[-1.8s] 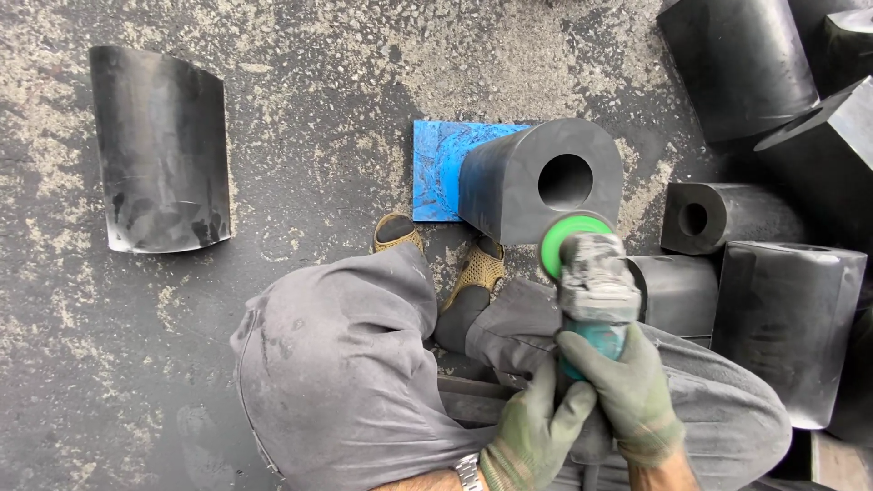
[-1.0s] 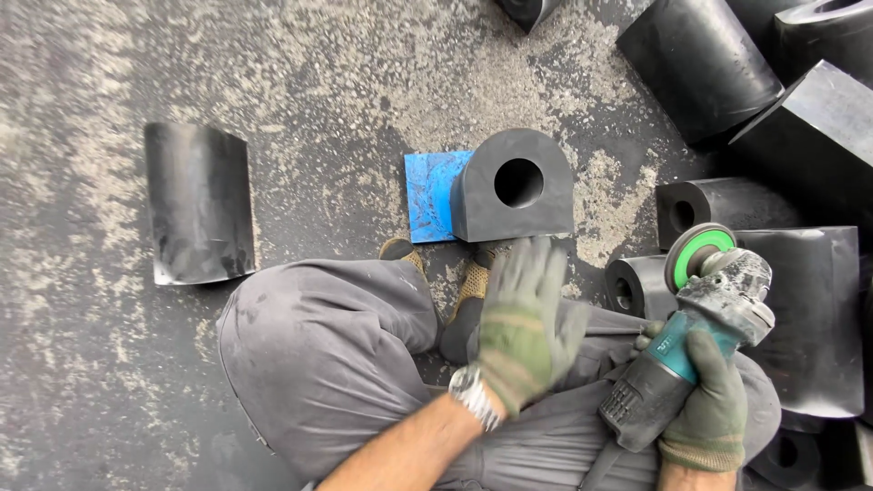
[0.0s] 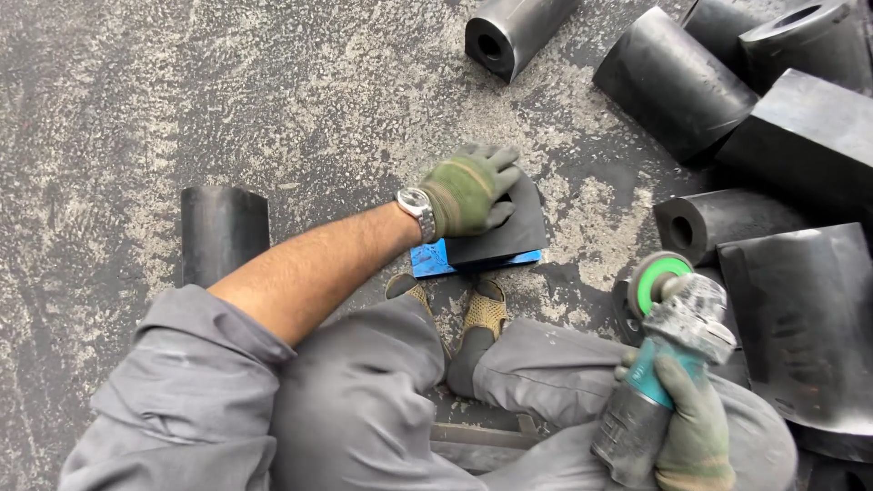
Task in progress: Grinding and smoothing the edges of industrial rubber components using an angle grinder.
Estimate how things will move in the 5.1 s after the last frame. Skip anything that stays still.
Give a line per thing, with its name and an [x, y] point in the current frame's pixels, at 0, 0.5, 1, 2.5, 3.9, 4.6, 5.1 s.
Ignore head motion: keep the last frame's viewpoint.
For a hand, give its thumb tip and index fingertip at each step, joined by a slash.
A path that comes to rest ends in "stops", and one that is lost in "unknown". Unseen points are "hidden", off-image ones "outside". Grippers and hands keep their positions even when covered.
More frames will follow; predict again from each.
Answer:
teal angle grinder with green disc: [668, 366] [668, 374] [576, 369] [445, 330] [521, 306] [546, 297] [619, 269]
black D-shaped rubber block with bore: [494, 218] [437, 205] [392, 239] [492, 218] [480, 218] [474, 218] [472, 199]
left hand: [516, 217]/[516, 174] [449, 259]/[429, 224] [321, 258]/[330, 253] [411, 236]/[415, 241] [404, 226]/[405, 230] [400, 223]/[402, 224] [418, 216]/[411, 208]
right hand: [665, 361]/[647, 348] [659, 382]/[646, 359] [563, 386]/[559, 374] [428, 355]/[443, 324] [501, 324]/[510, 313] [530, 311]/[536, 303] [607, 271]/[599, 267]

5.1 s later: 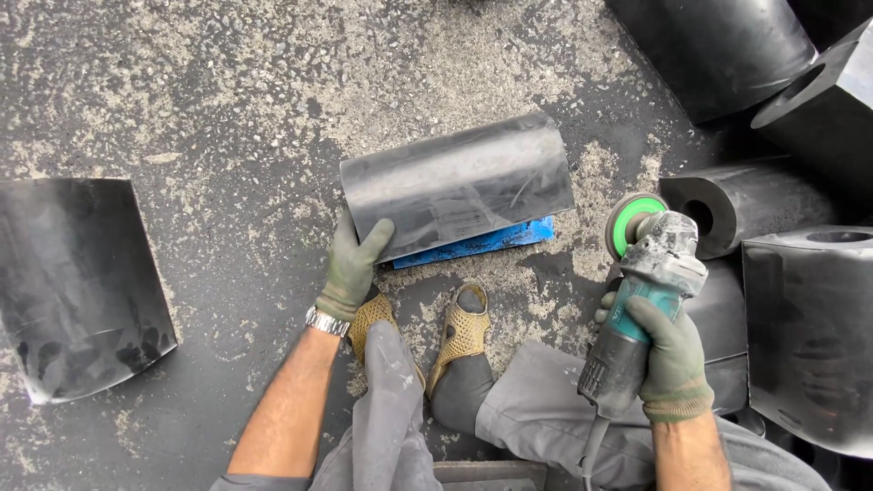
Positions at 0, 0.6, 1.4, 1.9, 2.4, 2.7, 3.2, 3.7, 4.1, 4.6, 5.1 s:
teal angle grinder with green disc: [648, 300] [634, 302] [503, 358] [429, 340] [401, 319] [396, 315] [472, 279] [455, 286] [526, 253] [525, 255] [597, 235]
black D-shaped rubber block with bore: [457, 187] [440, 251] [459, 201] [469, 184] [471, 182] [471, 184] [468, 182] [462, 182] [450, 183] stops
left hand: [387, 230]/[375, 201] [330, 246]/[350, 245] [358, 197]/[371, 207] [357, 167]/[366, 175] [359, 168]/[374, 183] [355, 169]/[376, 168] [353, 169]/[361, 166] [350, 162]/[366, 173] [348, 162]/[364, 172] [346, 159]/[359, 171] [347, 154]/[352, 166]
right hand: [634, 305]/[620, 291] [623, 308]/[609, 293] [483, 390]/[489, 352] [408, 366]/[424, 320] [378, 342]/[396, 299] [372, 341]/[392, 296] [445, 306]/[451, 280] [433, 310]/[440, 277] [499, 272]/[499, 254] [500, 276]/[501, 256] [584, 241]/[577, 219]

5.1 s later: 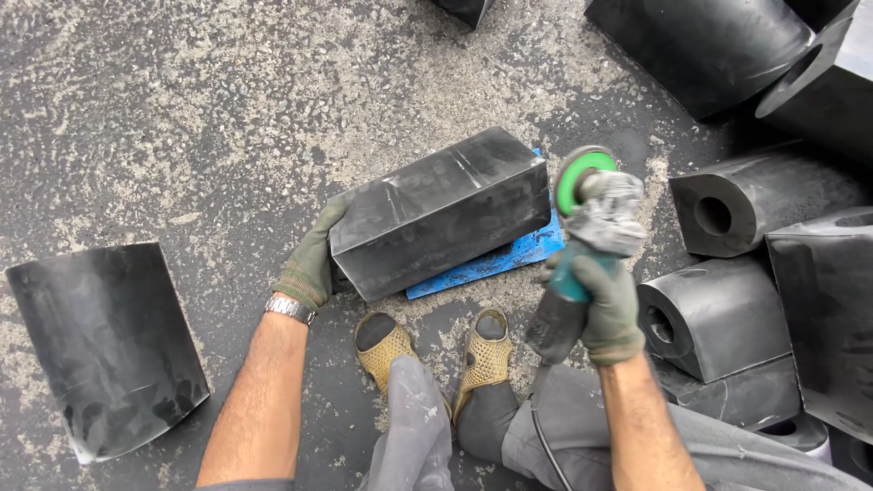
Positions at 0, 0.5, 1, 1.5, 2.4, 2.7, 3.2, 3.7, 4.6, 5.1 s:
teal angle grinder with green disc: [589, 256] [755, 267] [778, 394] [686, 383] [650, 380] [659, 384] [656, 387] [684, 421] [548, 474] [518, 468]
black D-shaped rubber block with bore: [441, 213] [451, 214] [453, 210] [410, 235] [298, 279] [338, 284] [466, 226] [468, 226] [495, 270] [495, 270]
left hand: [338, 202]/[348, 208] [361, 215]/[352, 224] [569, 235]/[566, 205] [407, 307]/[390, 268] [350, 325]/[305, 305] [371, 283]/[301, 274] [516, 243]/[469, 213] [526, 290]/[477, 247] outside/[452, 487] unknown
right hand: [576, 264]/[569, 241] [763, 270]/[730, 236] [795, 405]/[751, 345] [695, 401]/[662, 355] [664, 393]/[619, 362] [673, 389]/[633, 353] [673, 395]/[635, 358] [692, 434]/[656, 379] [535, 488]/[525, 446] outside/[501, 441]

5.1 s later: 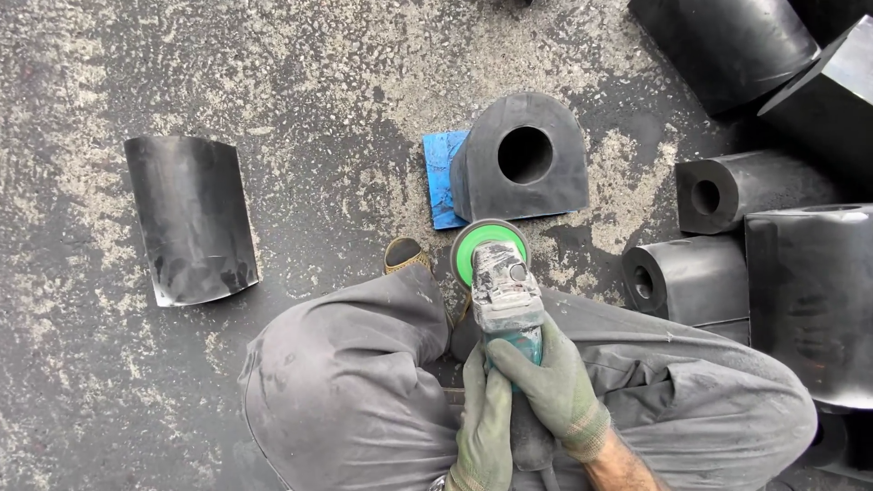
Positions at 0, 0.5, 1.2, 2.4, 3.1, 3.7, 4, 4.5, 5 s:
teal angle grinder with green disc: [511, 334] [522, 337] [536, 334] [537, 340] [535, 330] [552, 336] [524, 300] [533, 303] [548, 306]
right hand: [498, 347]/[499, 318] [510, 348]/[510, 321] [529, 342]/[527, 319] [527, 349]/[529, 322] [521, 341]/[519, 321] [542, 344]/[542, 331] [516, 314]/[516, 298] [528, 317]/[526, 297] [544, 314]/[540, 299]

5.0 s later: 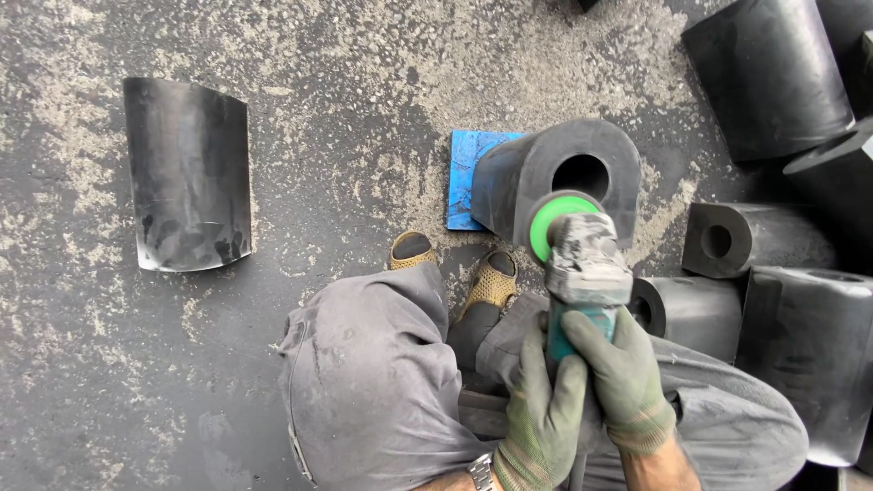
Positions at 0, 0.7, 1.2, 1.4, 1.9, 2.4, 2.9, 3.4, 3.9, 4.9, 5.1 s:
teal angle grinder with green disc: [585, 311] [609, 328] [609, 327] [586, 313] [578, 318] [605, 325] [620, 326] [622, 308] [621, 284] [633, 298] [637, 297]
left hand: [584, 363]/[555, 317] [594, 372]/[560, 317] [590, 370]/[561, 316] [576, 360]/[549, 312] [567, 365]/[534, 316] [589, 365]/[566, 320] [600, 368]/[568, 314] [611, 351]/[587, 307] [613, 332]/[592, 291] [626, 339]/[604, 295] [626, 338]/[596, 291]
right hand: [578, 318]/[570, 302] [598, 329]/[584, 321] [598, 330]/[584, 320] [573, 319]/[564, 305] [563, 325]/[559, 307] [594, 327]/[585, 309] [607, 329]/[599, 312] [614, 308]/[601, 296] [614, 283]/[594, 277] [628, 296]/[606, 291] [631, 295]/[614, 289]

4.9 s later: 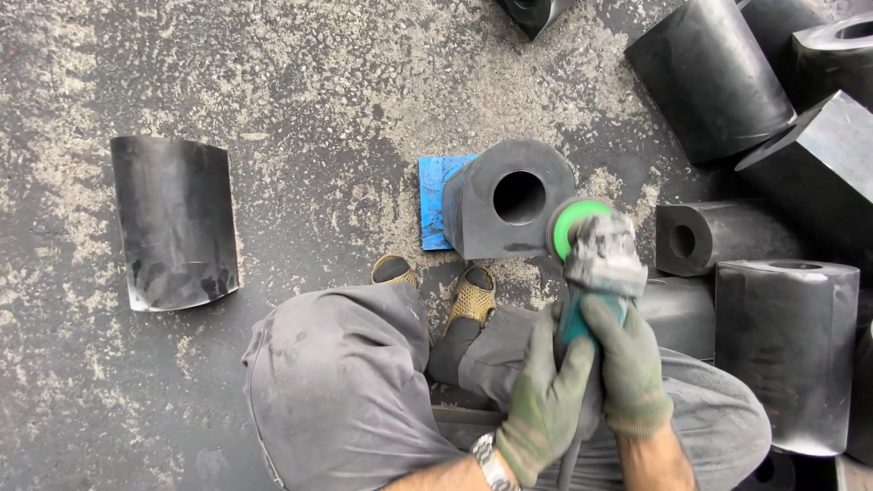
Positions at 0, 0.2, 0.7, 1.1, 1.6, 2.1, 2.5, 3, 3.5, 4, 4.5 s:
teal angle grinder with green disc: [596, 306] [600, 304] [668, 368] [656, 368] [603, 365] [561, 359] [564, 353] [579, 355] [569, 345] [545, 320] [575, 334]
left hand: [587, 344]/[569, 305] [587, 343]/[562, 301] [600, 266]/[530, 207] [564, 238]/[530, 190] [524, 292]/[522, 252] [546, 401]/[552, 380] [537, 389]/[547, 370] [550, 386]/[553, 369] [539, 376]/[545, 363] [521, 353]/[531, 339] [547, 355]/[550, 346]
right hand: [593, 305]/[575, 302] [596, 303]/[582, 299] [679, 373]/[647, 349] [669, 368]/[636, 344] [600, 358]/[583, 341] [544, 363]/[542, 346] [540, 357]/[543, 335] [559, 360]/[557, 344] [544, 350]/[540, 335] [524, 327]/[523, 315] [557, 335]/[552, 323]

